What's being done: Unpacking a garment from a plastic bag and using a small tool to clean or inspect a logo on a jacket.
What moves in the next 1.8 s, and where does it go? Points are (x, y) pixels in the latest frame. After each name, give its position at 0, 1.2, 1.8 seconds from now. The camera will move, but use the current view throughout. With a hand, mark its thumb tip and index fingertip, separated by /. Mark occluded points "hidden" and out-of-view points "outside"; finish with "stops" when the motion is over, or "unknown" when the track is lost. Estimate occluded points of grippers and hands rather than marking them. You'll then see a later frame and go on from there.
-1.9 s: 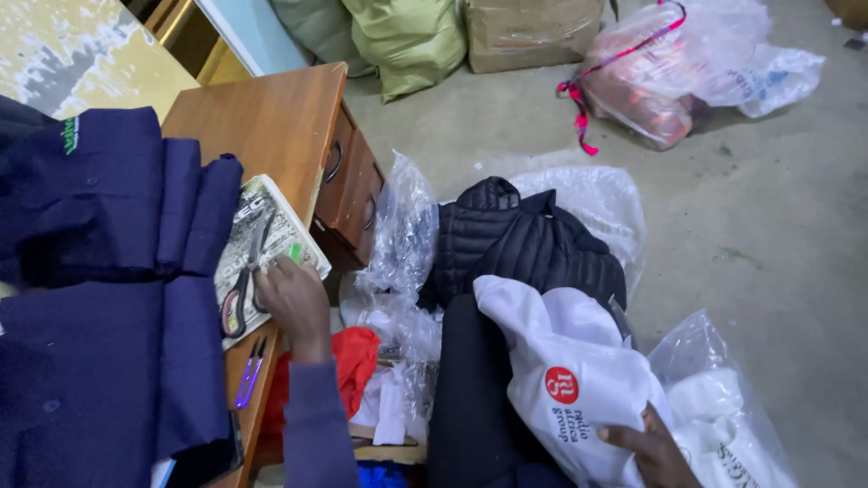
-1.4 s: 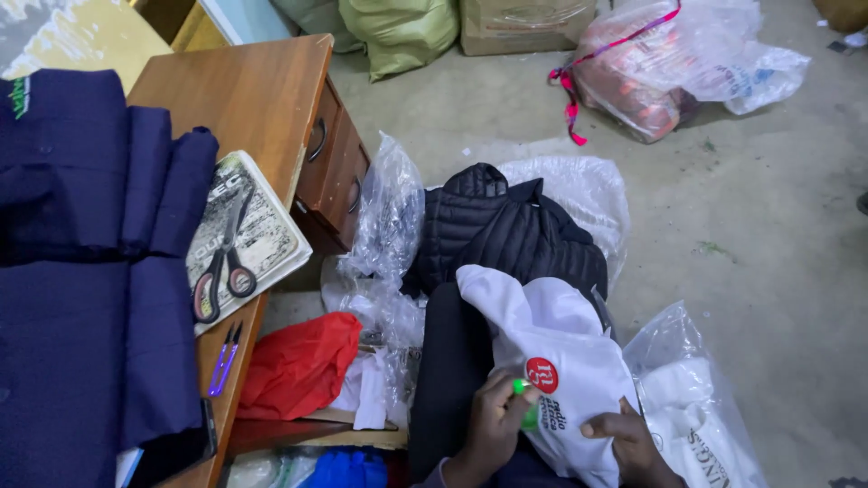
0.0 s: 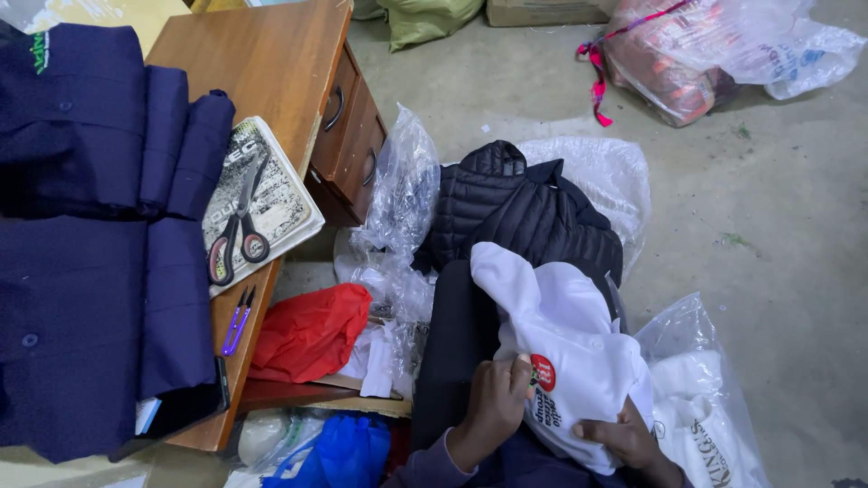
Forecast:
left hand: (529, 362)/(524, 391) (524, 364)/(521, 369) (528, 356)/(520, 367)
right hand: (583, 433)/(573, 391) (592, 431)/(579, 377) (596, 426)/(586, 377)

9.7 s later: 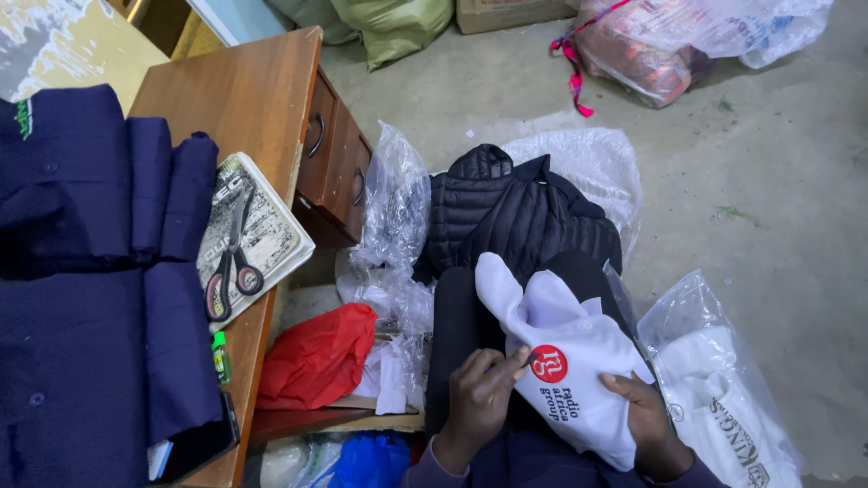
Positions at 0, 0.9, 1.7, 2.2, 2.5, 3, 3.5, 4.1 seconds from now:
purple thread snips: (521, 363) (525, 390) (511, 386) (470, 367) (535, 386) (538, 388) stops
left hand: (520, 370)/(527, 348) (535, 395)/(539, 367) (538, 397)/(532, 358) (495, 352)/(485, 320) (546, 398)/(550, 366) (544, 393)/(554, 369) (544, 398)/(556, 368) (547, 400)/(559, 369)
right hand: (606, 385)/(579, 369) (612, 380)/(584, 357) (606, 367)/(581, 349) (617, 363)/(596, 347) (610, 357)/(591, 346) (600, 357)/(568, 358) (605, 356)/(576, 353) (605, 357)/(579, 354)

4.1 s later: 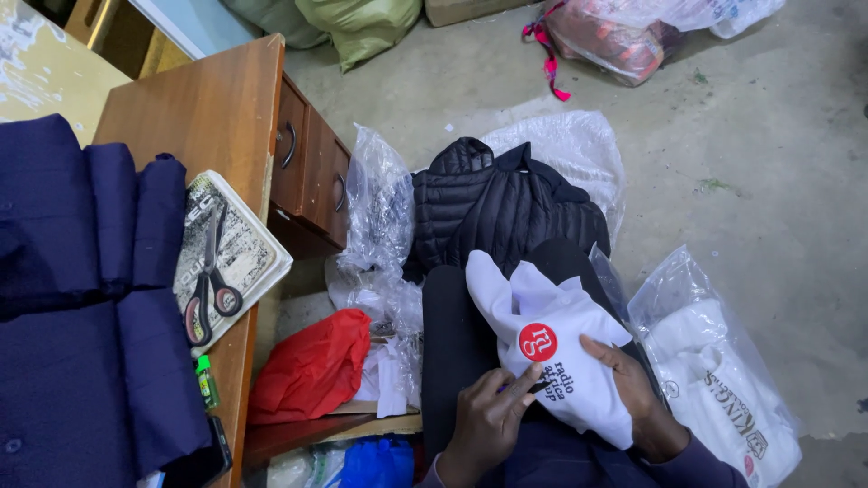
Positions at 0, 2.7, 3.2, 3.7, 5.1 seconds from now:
green lighter: (208, 382) (208, 382) (229, 372) (250, 363) (521, 392)
purple thread snips: (522, 389) hidden hidden (219, 362) (219, 362)
left hand: (530, 394)/(539, 362) (229, 351)/(212, 350) (228, 352)/(213, 348) (269, 361)/(265, 348) (527, 392)/(541, 386)

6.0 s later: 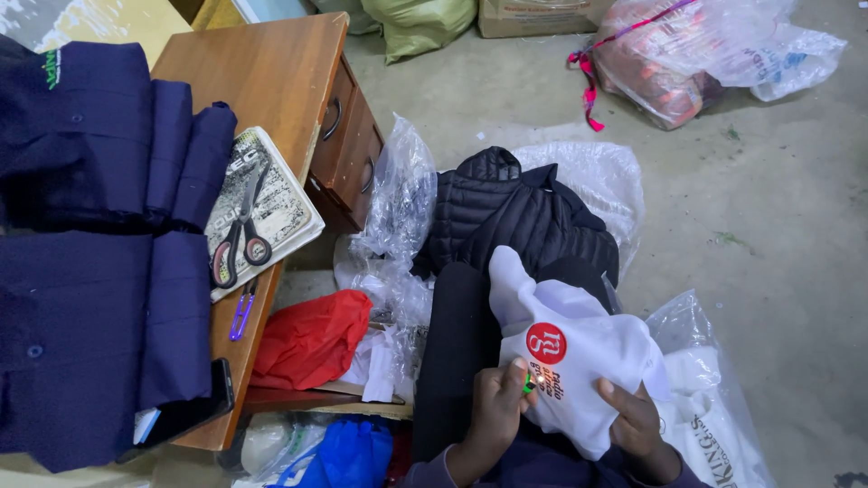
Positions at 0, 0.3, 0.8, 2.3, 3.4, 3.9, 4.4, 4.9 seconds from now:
white garment with red logo: (576, 352) (574, 353) (575, 354) (572, 357) (576, 352) (562, 350) (538, 344) (625, 400)
green lighter: (528, 386) (527, 385) (527, 382) (517, 367) (532, 378) (587, 431) (578, 381) (514, 351)
left hand: (520, 363)/(531, 401) (518, 361)/(530, 402) (517, 359)/(531, 400) (511, 343)/(521, 388) (527, 356)/(529, 399) (576, 426)/(588, 440) (543, 337)/(547, 329) (514, 363)/(510, 362)
right hand: (604, 394)/(591, 353) (602, 393)/(587, 354) (601, 392)/(586, 354) (598, 397)/(585, 366) (617, 373)/(588, 343) (600, 369)/(577, 369) (586, 411)/(572, 357) (771, 425)/(750, 411)

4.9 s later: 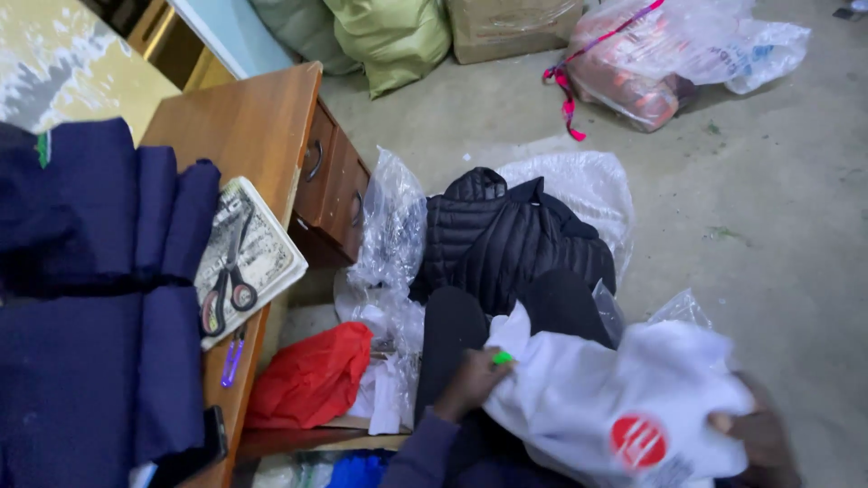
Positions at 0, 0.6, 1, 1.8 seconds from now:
white garment with red logo: (617, 400) (523, 403) (494, 389) (505, 384)
green lighter: (502, 359) (460, 384) (275, 333) (183, 296)
left hand: (504, 370)/(500, 369) (452, 383)/(444, 378) (274, 345)/(245, 321) (413, 306)/(419, 303)
right hand: (766, 414)/(744, 401) (568, 384)/(573, 336) (540, 403)/(537, 365) (482, 439)/(471, 418)

